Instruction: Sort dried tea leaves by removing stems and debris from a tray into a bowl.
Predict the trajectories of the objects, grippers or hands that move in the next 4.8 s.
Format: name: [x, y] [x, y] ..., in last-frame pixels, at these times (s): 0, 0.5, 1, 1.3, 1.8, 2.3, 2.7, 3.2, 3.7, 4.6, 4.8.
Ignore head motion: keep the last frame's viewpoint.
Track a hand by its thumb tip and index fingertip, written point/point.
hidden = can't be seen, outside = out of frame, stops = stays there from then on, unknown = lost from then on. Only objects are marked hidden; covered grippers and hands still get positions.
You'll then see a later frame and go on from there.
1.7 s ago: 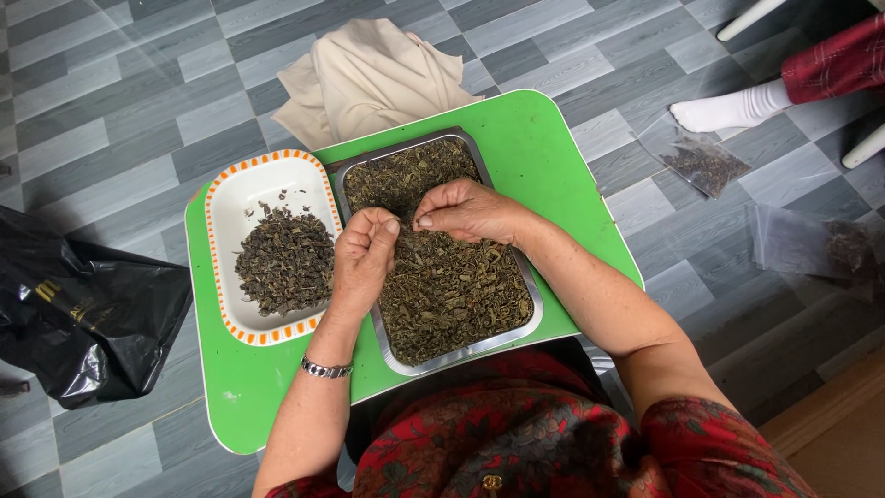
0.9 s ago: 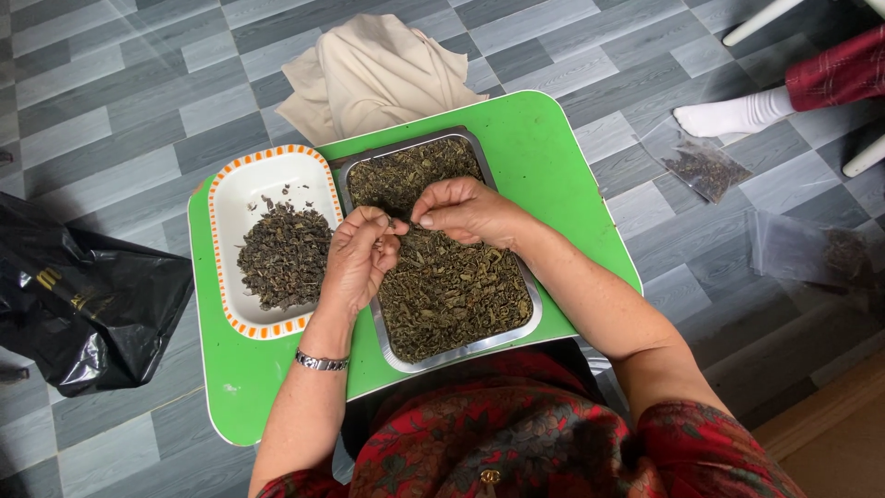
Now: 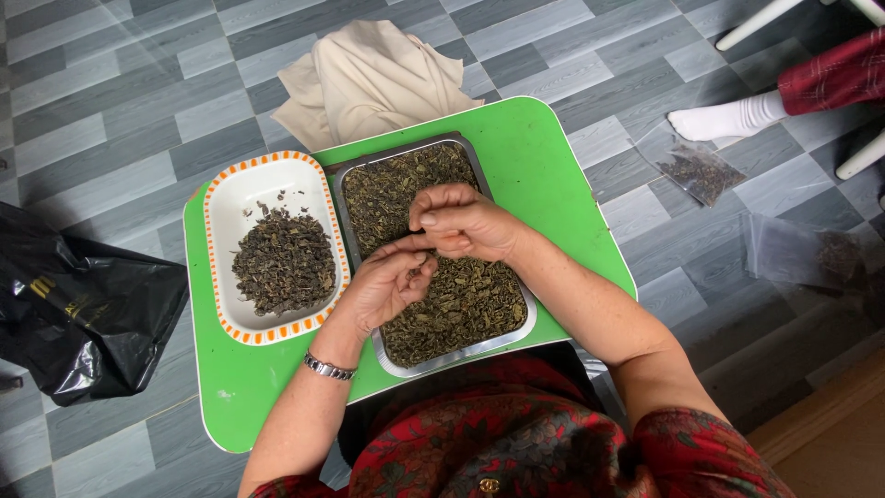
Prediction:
left hand: [422, 260]/[437, 242] [387, 235]/[398, 218] [386, 233]/[395, 217] [388, 231]/[396, 217] [389, 232]/[397, 218] [391, 229]/[399, 218] [395, 232]/[406, 214] [407, 237]/[413, 220] [415, 239]/[417, 224] [413, 238]/[413, 234] [411, 235]/[414, 234]
right hand: [422, 220]/[414, 223] [431, 228]/[420, 225] [430, 242]/[430, 237] [428, 247]/[433, 239] [431, 243]/[434, 252] [428, 226]/[428, 240] [420, 212]/[414, 224] [420, 216]/[416, 221] [419, 220]/[410, 220] [415, 227]/[402, 221] [415, 220]/[402, 218]

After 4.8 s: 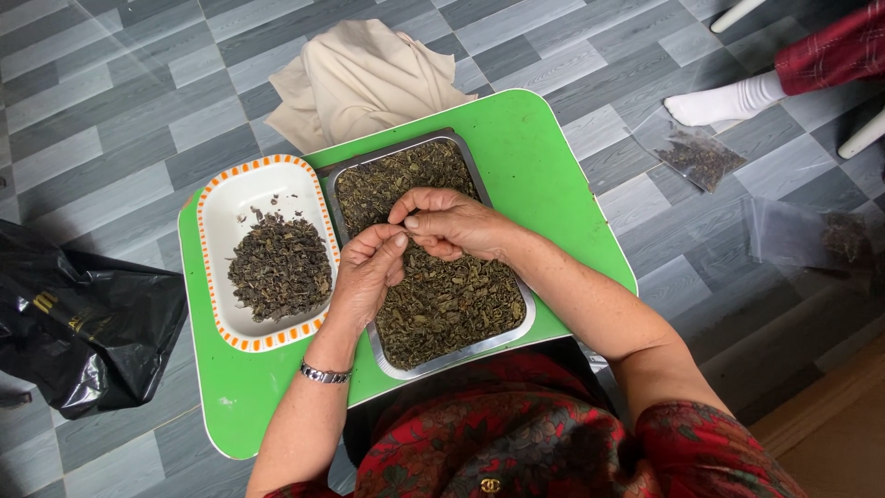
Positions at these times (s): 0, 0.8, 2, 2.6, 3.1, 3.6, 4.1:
left hand: [404, 237]/[407, 236] [404, 239]/[405, 237] [396, 237]/[395, 231] [357, 222]/[367, 212] [317, 218]/[323, 217] [332, 221]/[331, 222] [410, 249]/[413, 240]
right hand: [407, 223]/[393, 221] [416, 222]/[407, 221] [422, 252]/[425, 257] [426, 218]/[428, 223] [382, 284]/[368, 260] [415, 253]/[409, 248] [455, 217]/[451, 212]

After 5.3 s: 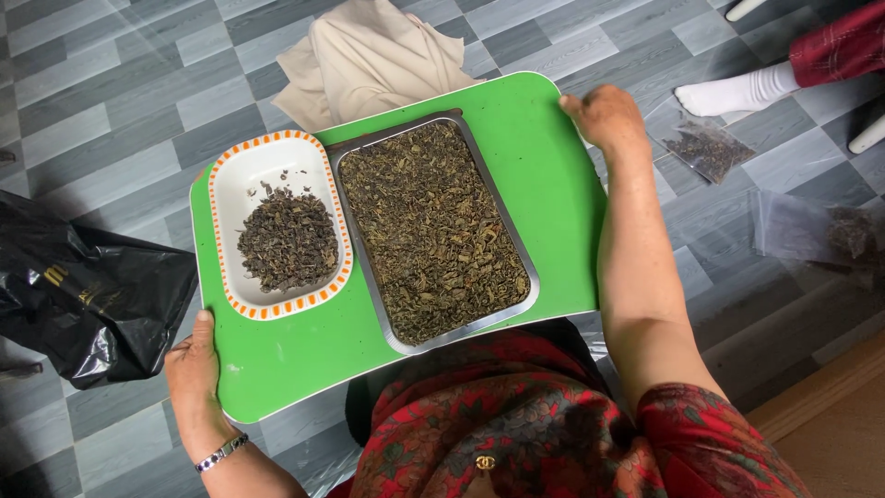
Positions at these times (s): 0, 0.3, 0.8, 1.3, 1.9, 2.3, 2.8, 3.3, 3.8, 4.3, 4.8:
left hand: [206, 309]/[223, 347] [206, 317]/[227, 347] [212, 340]/[238, 380] [246, 273]/[240, 275] [425, 200]/[418, 193] [396, 204]/[398, 209] [413, 230]/[419, 211] [388, 229]/[396, 233] [386, 226]/[391, 224] [389, 225]/[397, 223] [396, 228]/[402, 224]
right hand: [558, 96]/[576, 118] [550, 106]/[583, 122] [542, 105]/[574, 125] [452, 125]/[483, 151] [461, 152]/[477, 162] [466, 140]/[479, 147] [436, 210]/[420, 202] [426, 221]/[414, 223] [426, 228]/[414, 225] [425, 199]/[421, 209] [424, 192]/[420, 195]

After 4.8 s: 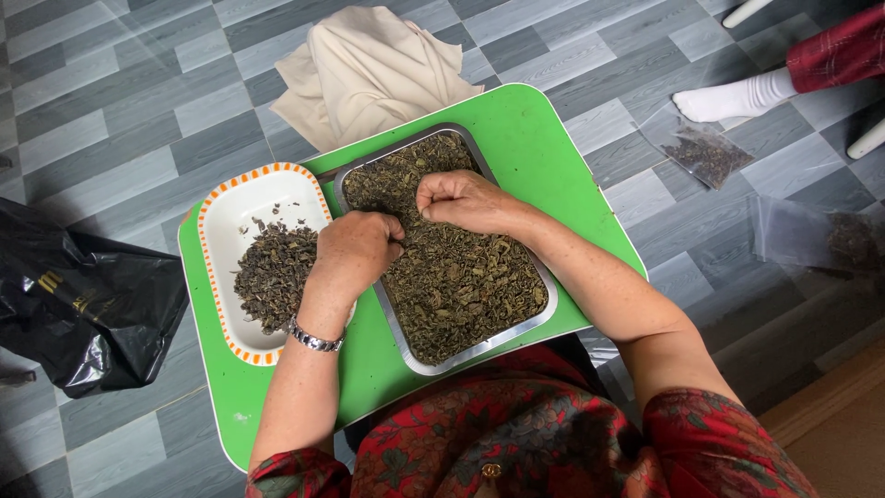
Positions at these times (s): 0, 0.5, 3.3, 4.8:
right hand: [424, 212]/[421, 216] [436, 188]/[430, 191] [427, 225]/[423, 221] [432, 229]/[420, 227]

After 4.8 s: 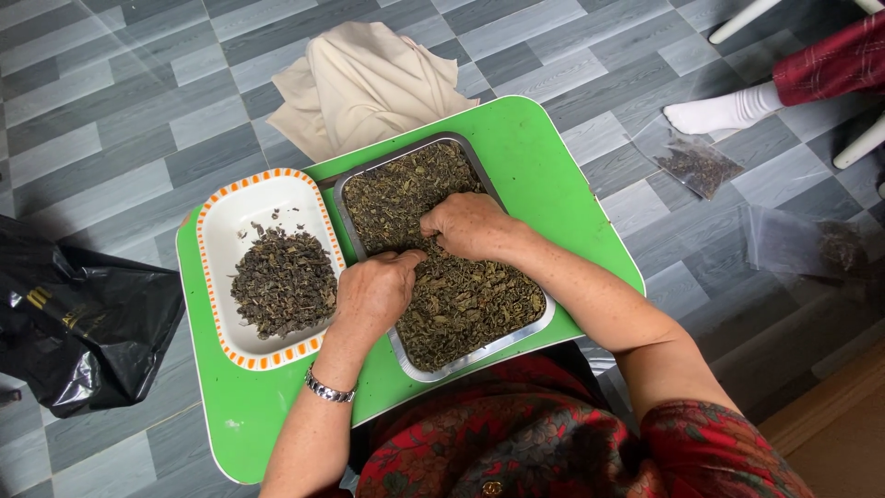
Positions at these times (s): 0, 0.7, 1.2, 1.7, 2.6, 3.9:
left hand: [406, 267]/[424, 256] [408, 265]/[423, 253] [407, 263]/[420, 250] [411, 244]/[423, 233] [405, 254]/[416, 250] [406, 249]/[415, 242]
right hand: [439, 239]/[425, 238] [434, 221]/[425, 228] [433, 210]/[432, 222] [439, 201]/[440, 210] [439, 239]/[423, 237] [434, 227]/[421, 228]

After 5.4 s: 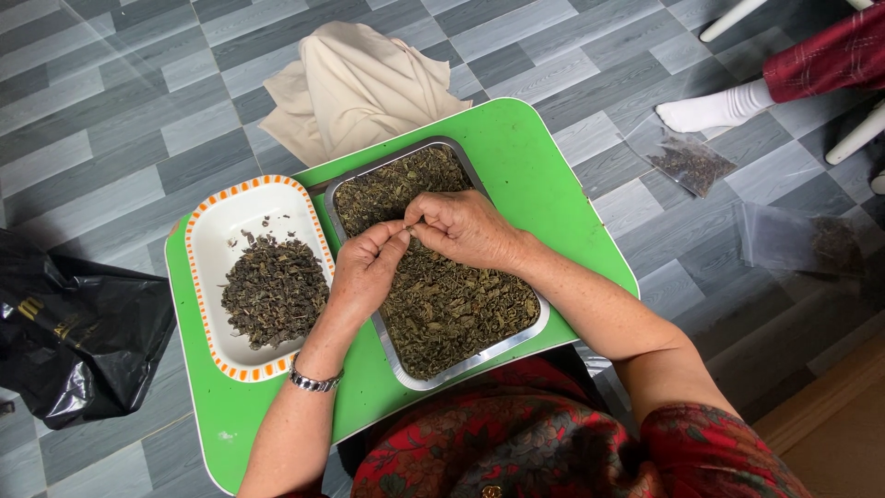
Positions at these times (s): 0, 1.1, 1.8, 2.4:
left hand: [406, 230]/[420, 225] [413, 249]/[419, 242] [432, 250]/[438, 239] [434, 249]/[435, 248]
right hand: [416, 225]/[411, 221] [444, 193]/[440, 186] [448, 179]/[437, 182] [441, 164]/[440, 200]

